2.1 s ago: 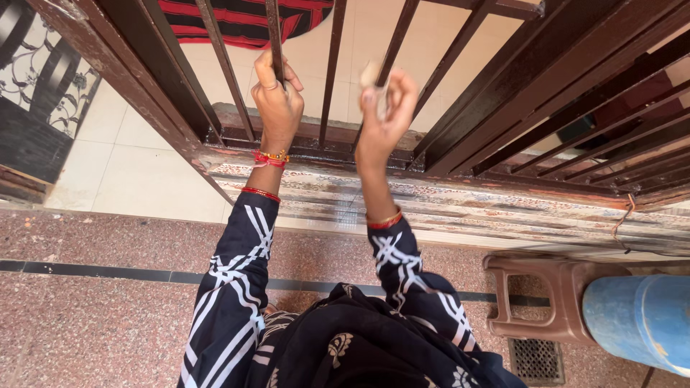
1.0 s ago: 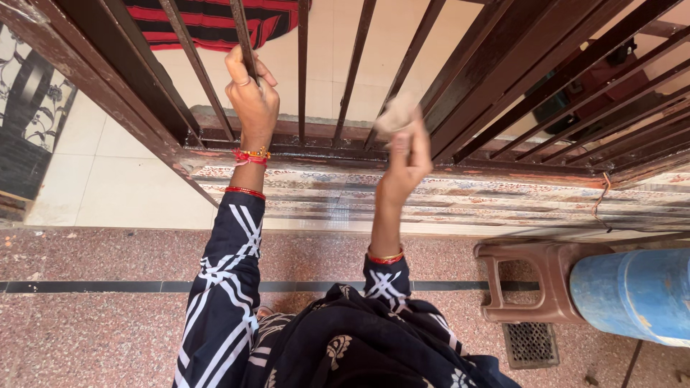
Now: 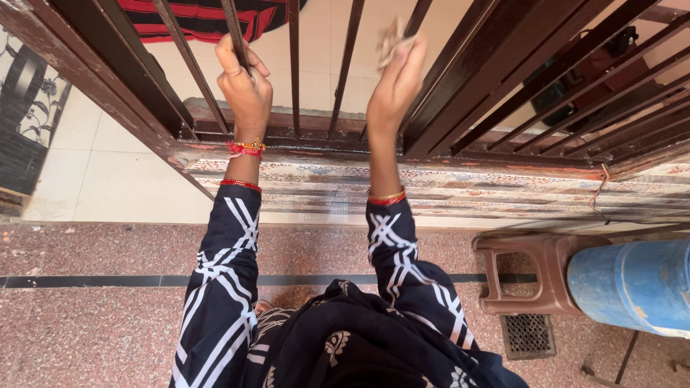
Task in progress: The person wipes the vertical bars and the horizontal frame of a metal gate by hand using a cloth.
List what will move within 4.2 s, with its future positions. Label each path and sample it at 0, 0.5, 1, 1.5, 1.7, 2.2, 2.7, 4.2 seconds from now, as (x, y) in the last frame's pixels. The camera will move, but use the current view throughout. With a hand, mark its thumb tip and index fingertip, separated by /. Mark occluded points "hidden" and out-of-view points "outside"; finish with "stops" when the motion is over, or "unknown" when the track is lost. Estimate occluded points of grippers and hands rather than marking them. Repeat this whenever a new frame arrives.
small beige cloth: (391, 43) (365, 139) (383, 136) (364, 134) (351, 128) (328, 152) (314, 153) (356, 170)
right hand: (403, 48)/(388, 45) (367, 142)/(369, 126) (390, 159)/(383, 135) (366, 148)/(366, 133) (345, 146)/(346, 128) (338, 162)/(333, 147) (314, 159)/(325, 139) (362, 166)/(360, 157)

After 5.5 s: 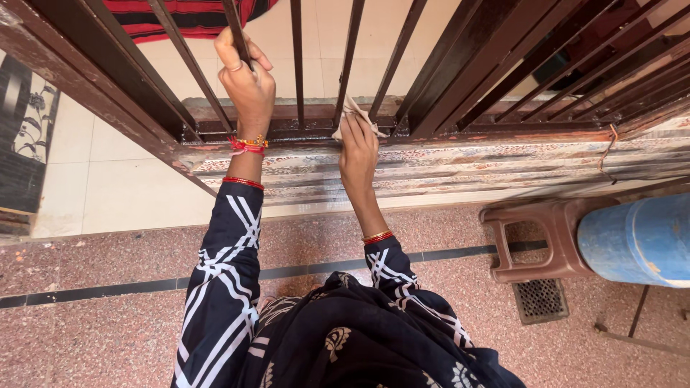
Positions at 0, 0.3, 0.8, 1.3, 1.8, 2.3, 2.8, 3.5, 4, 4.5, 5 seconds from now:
small beige cloth: (357, 119) (354, 138) (327, 138) (302, 139) (336, 139) (219, 143) (358, 142) (348, 52) (337, 28) (323, 107) (341, 127)
right hand: (349, 138)/(344, 117) (360, 156)/(352, 137) (265, 155)/(262, 148) (285, 153)/(286, 136) (314, 150)/(319, 134) (245, 155)/(230, 140) (353, 159)/(352, 142) (343, 72)/(366, 44) (354, 14)/(338, 9) (336, 118)/(338, 95) (345, 148)/(343, 116)

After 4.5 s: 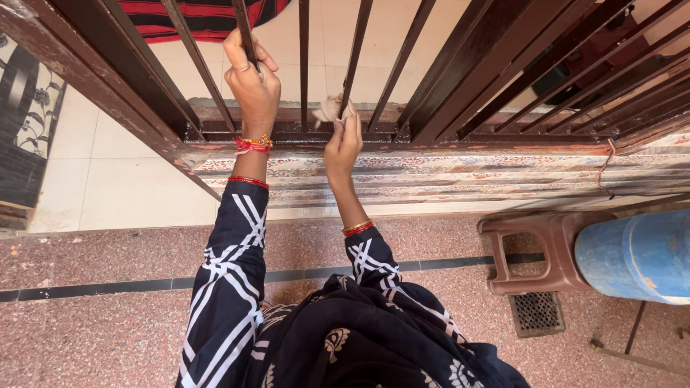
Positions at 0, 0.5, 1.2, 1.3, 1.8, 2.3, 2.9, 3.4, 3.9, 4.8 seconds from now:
small beige cloth: (330, 111) (346, 131) (454, 52) (428, 26) (411, 66) (372, 123) (361, 177) (313, 182) (309, 176) (313, 26)
left hand: (254, 55)/(246, 27) (258, 54)/(251, 28) (260, 55)/(257, 27) (259, 53)/(256, 26) (260, 51)/(257, 24) (255, 52)/(250, 25) (350, 177)/(346, 156) (318, 182)/(313, 178) (308, 170)/(308, 164) (328, 14)/(319, 12)
right hand: (342, 122)/(345, 99) (350, 152)/(348, 121) (438, 72)/(462, 43) (436, 40)/(449, 4) (387, 97)/(387, 61) (368, 148)/(365, 116) (367, 179)/(364, 164) (383, 106)/(398, 99) (386, 86)/(389, 81) (386, 86)/(386, 87)

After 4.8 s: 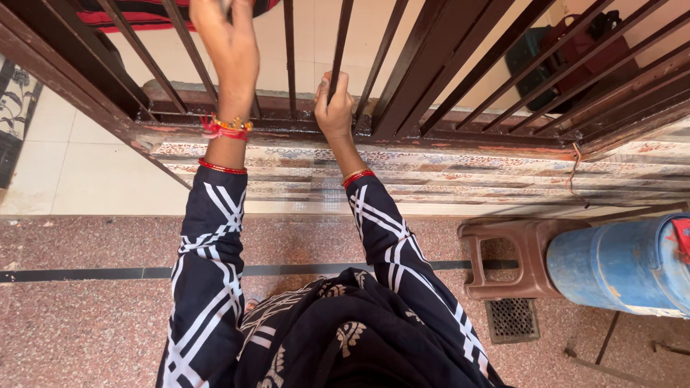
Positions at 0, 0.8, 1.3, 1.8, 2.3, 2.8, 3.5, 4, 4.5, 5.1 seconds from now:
small beige cloth: (226, 6) (246, 120) (260, 142) (217, 136) outside (210, 81) (194, 120) (110, 82) outside (170, 98)
left hand: outside (246, 130)/(248, 124) (238, 140)/(240, 131) (212, 137)/(199, 126) outside (217, 91)/(226, 83) (199, 125)/(198, 118) (80, 72)/(65, 79) outside (181, 103)/(178, 101)

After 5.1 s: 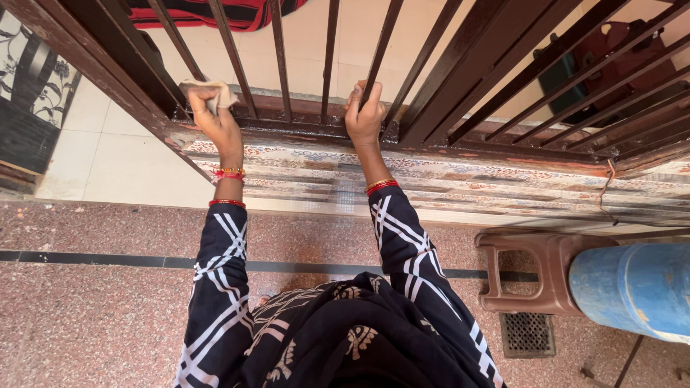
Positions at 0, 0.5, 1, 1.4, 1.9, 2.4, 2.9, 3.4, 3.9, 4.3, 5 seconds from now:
small beige cloth: (210, 94) (209, 133) (235, 129) (313, 136) (269, 130) (260, 133) (312, 136) (216, 126) (316, 135) (215, 125) (310, 170)
left hand: (219, 99)/(217, 97) (222, 143)/(213, 138) (251, 132)/(240, 129) (325, 144)/(330, 129) (279, 139)/(278, 149) (283, 130)/(284, 140) (323, 143)/(327, 136) (237, 121)/(218, 115) (324, 142)/(333, 131) (227, 134)/(223, 117) (289, 165)/(292, 151)

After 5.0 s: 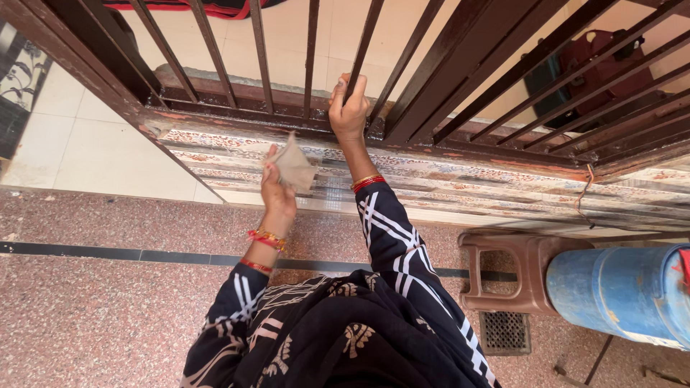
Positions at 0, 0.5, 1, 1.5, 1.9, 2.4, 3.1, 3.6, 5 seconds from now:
small beige cloth: (292, 166) (195, 13) (263, 42) (274, 101) (267, 146) (251, 143) outside (231, 78) (253, 101)
left hand: (271, 160)/(275, 146) (229, 52)/(204, 13) (276, 52)/(287, 43) (280, 107)/(288, 96) (260, 156)/(263, 139) (243, 149)/(239, 139) outside (220, 78)/(210, 54) (254, 110)/(250, 80)

